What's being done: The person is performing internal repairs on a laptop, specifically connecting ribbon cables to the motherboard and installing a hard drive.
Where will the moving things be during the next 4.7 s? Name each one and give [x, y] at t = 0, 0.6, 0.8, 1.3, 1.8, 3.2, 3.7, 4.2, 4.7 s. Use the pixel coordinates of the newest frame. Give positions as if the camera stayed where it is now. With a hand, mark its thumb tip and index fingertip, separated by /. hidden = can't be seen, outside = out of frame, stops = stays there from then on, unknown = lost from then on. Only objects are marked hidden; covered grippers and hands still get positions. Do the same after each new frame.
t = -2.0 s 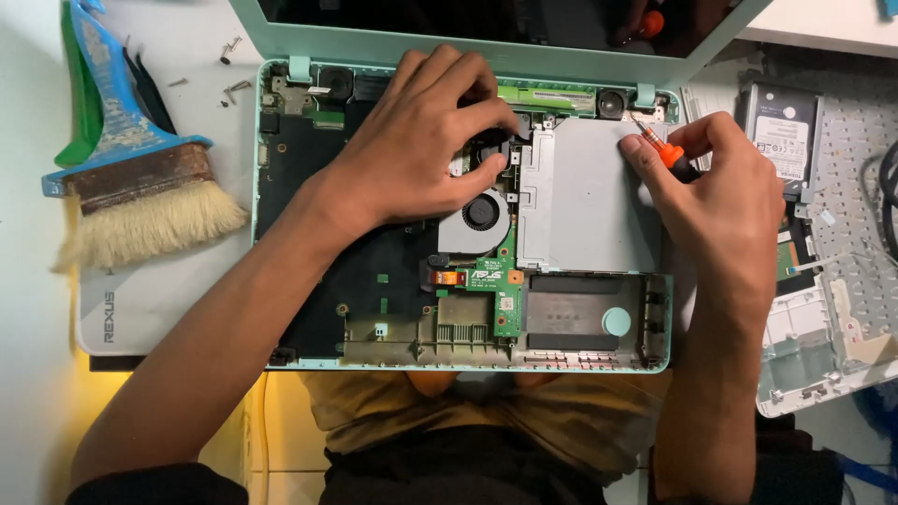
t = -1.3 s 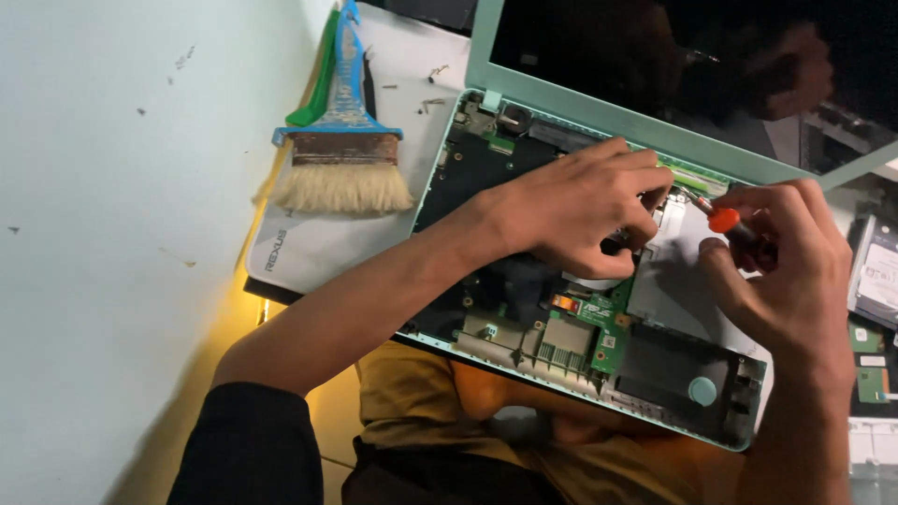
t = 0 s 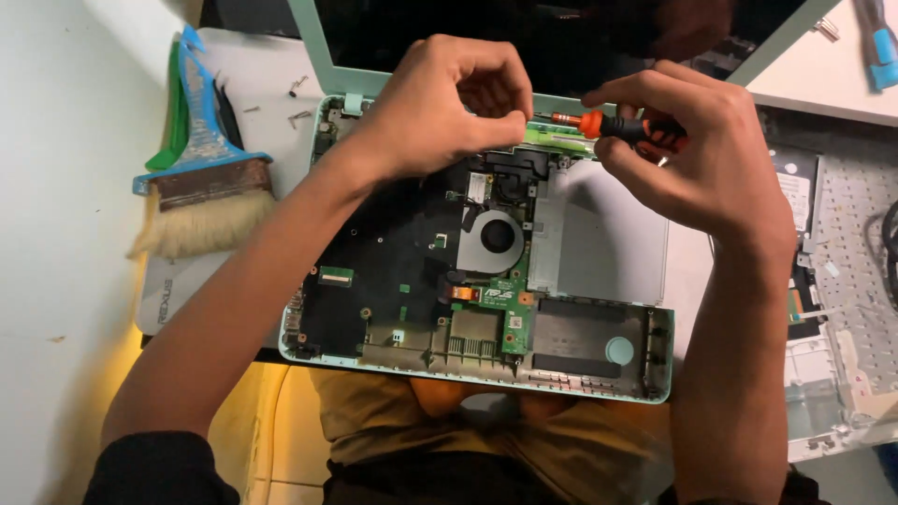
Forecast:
orange and black screwdriver: [617, 128] [617, 140] [616, 139] [638, 128] [640, 171] [602, 219] [596, 196] [568, 197] [528, 188]
small silver screw: [532, 116] [529, 128] [530, 128] [538, 119] [548, 213] [538, 228] hidden hidden hidden
left hand: [517, 125]/[521, 122] [517, 123]/[524, 116] [517, 125]/[526, 118] [522, 122]/[530, 112] [539, 217]/[539, 207] [522, 226]/[521, 225] [512, 220]/[520, 209] [518, 220]/[542, 203] [513, 229]/[530, 217]
right hand: [609, 151]/[594, 102] [614, 153]/[599, 119] [612, 153]/[598, 118] [616, 146]/[635, 108] [596, 182]/[627, 154] [561, 225]/[579, 216] [538, 203]/[586, 180] [519, 182]/[615, 192] [514, 189]/[551, 171]

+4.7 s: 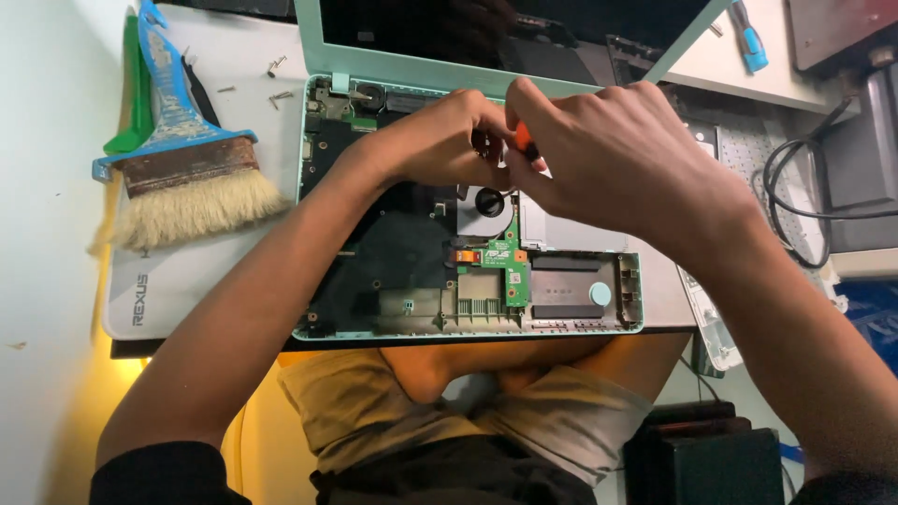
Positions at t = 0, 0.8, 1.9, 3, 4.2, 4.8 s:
orange and black screwdriver: [526, 140] [530, 163] [529, 163] [545, 137] [542, 145] [554, 148]
left hand: [506, 188]/[520, 175] [524, 195]/[517, 179] [526, 195]/[525, 179] [522, 190]/[509, 172] [511, 181]/[521, 178] [512, 179]/[528, 166]
right hand: [513, 143]/[547, 123] [513, 113]/[590, 138] [505, 120]/[593, 156] [513, 154]/[572, 102] [494, 129]/[586, 146] [544, 157]/[595, 117]

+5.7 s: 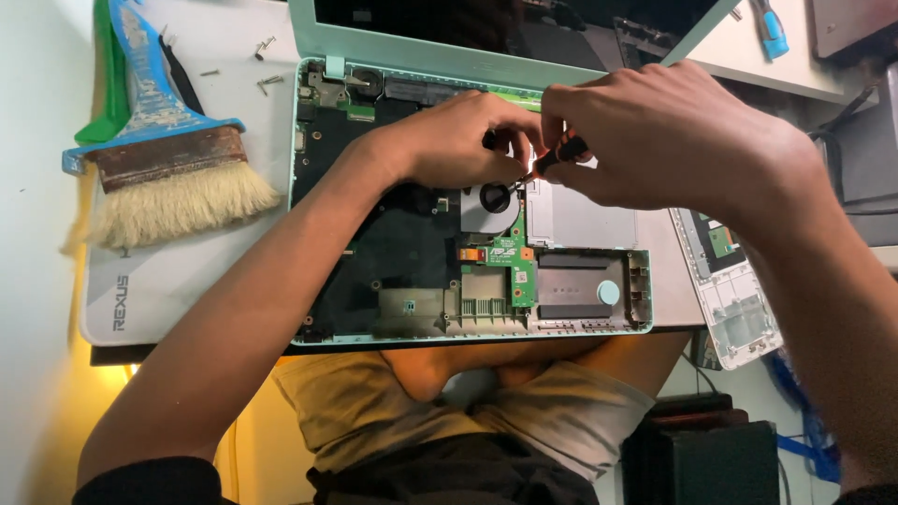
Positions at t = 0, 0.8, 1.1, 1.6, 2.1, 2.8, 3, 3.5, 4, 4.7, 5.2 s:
orange and black screwdriver: [564, 151] [562, 162] [547, 181] [537, 192] [542, 190] [530, 185] [531, 181] [529, 177] [530, 185] [530, 196] [541, 187]
left hand: [517, 176]/[542, 169] [517, 172]/[536, 165] [497, 131]/[521, 131] [496, 132]/[521, 139] [498, 135]/[522, 140] [495, 133]/[516, 141] [489, 120]/[520, 140] [482, 106]/[511, 130] [484, 112]/[512, 126] [474, 110]/[501, 134] [473, 110]/[499, 134]
right hand: [561, 166]/[578, 135] [590, 167]/[563, 144] [580, 181]/[549, 171] [571, 182]/[552, 184] [561, 178]/[564, 182] [543, 179]/[547, 181] [548, 186]/[543, 182] [537, 186]/[546, 180] [521, 184]/[529, 171] [544, 198]/[545, 193] [549, 198]/[545, 172]

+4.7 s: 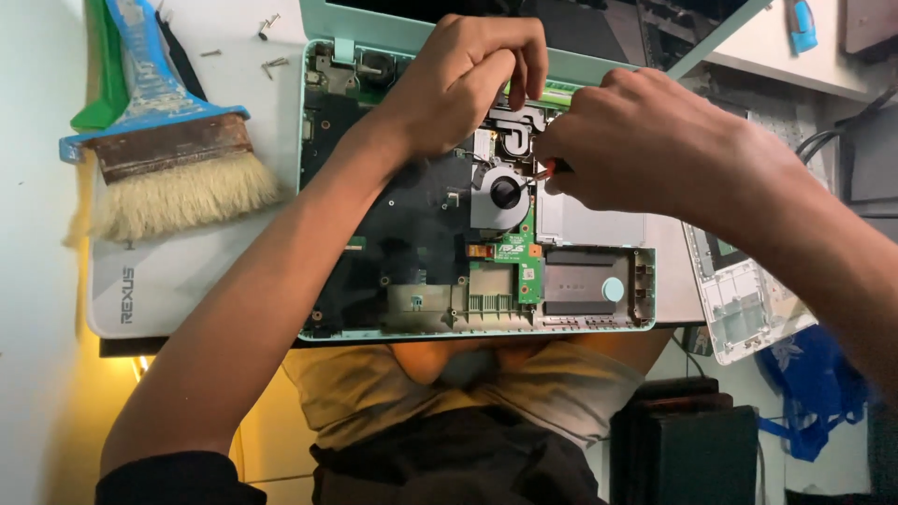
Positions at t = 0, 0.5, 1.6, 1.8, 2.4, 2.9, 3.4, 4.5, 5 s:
orange and black screwdriver: [556, 167] [569, 160] [637, 135] [632, 136] [616, 121] [361, 46] [256, 116] [228, 133] [228, 133]
black ribbon cable with silver connector: [369, 72] [369, 72] [369, 72] [369, 72] [369, 72] hidden hidden [342, 61] [347, 63]
left hand: [505, 73]/[533, 100] [505, 72]/[530, 100] [479, 303]/[506, 259] [493, 310]/[515, 260] [370, 177]/[321, 214] [379, 110]/[335, 71] [251, 93]/[213, 91] [313, 64]/[314, 46] [317, 52]/[326, 45]
right hand: [570, 169]/[571, 164] [576, 170]/[572, 141] [578, 133]/[596, 108] [573, 137]/[590, 112] [565, 143]/[574, 102] [384, 107]/[391, 35] [364, 53]/[343, 41] [367, 68]/[358, 54] [364, 66]/[368, 54]

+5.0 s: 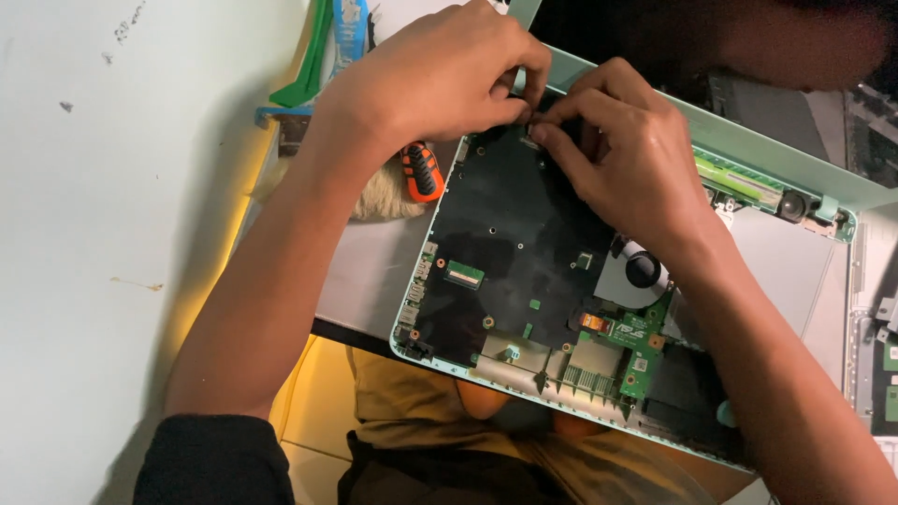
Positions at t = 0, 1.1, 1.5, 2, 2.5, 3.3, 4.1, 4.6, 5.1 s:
black ribbon cable with silver connector: [532, 129] [535, 127] [531, 131] [531, 132] [535, 138] [531, 142] stops
left hand: [507, 108]/[518, 104] [512, 111]/[526, 104] [510, 111]/[522, 106] [508, 116]/[528, 111] [508, 127]/[521, 122] [506, 129]/[516, 123] [505, 137]/[515, 130] [510, 151]/[513, 141] [498, 131]/[503, 139]
right hand: [544, 135]/[554, 126] [543, 130]/[559, 136] [542, 132]/[558, 139] [543, 135]/[558, 142] [549, 147]/[553, 143] [545, 143]/[553, 139] [543, 148]/[548, 144] stops

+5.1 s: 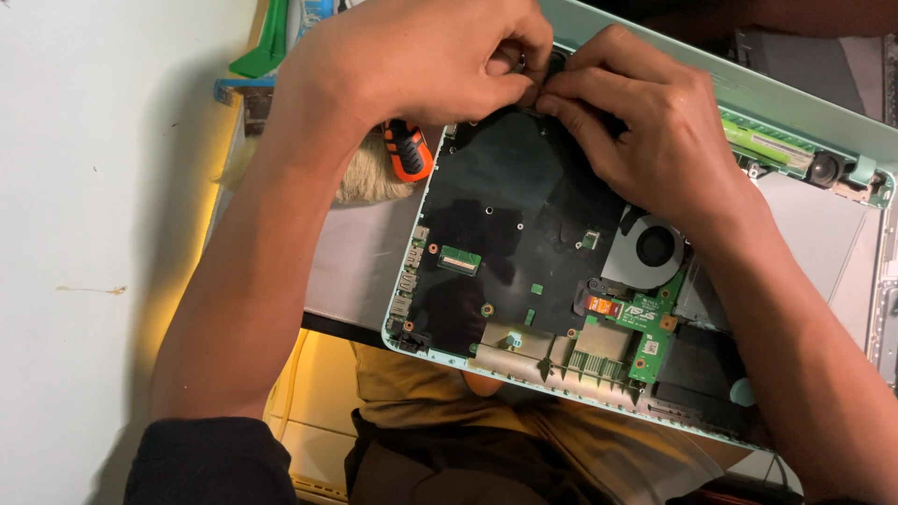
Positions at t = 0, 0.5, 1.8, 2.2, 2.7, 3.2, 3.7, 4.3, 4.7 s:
left hand: [496, 87]/[502, 96] [501, 79]/[515, 85] [497, 87]/[513, 90] [503, 81]/[516, 83] [505, 84]/[519, 91] [504, 95]/[516, 90] [505, 92]/[510, 86] [510, 85]/[512, 66] [500, 107]/[491, 63]
right hand: [555, 103]/[552, 95] [547, 99]/[550, 92] [559, 102]/[555, 93] [557, 98]/[556, 92] [551, 96]/[555, 98] [549, 102]/[549, 100] [563, 99]/[552, 92] [577, 143]/[541, 116] [599, 183]/[533, 152]

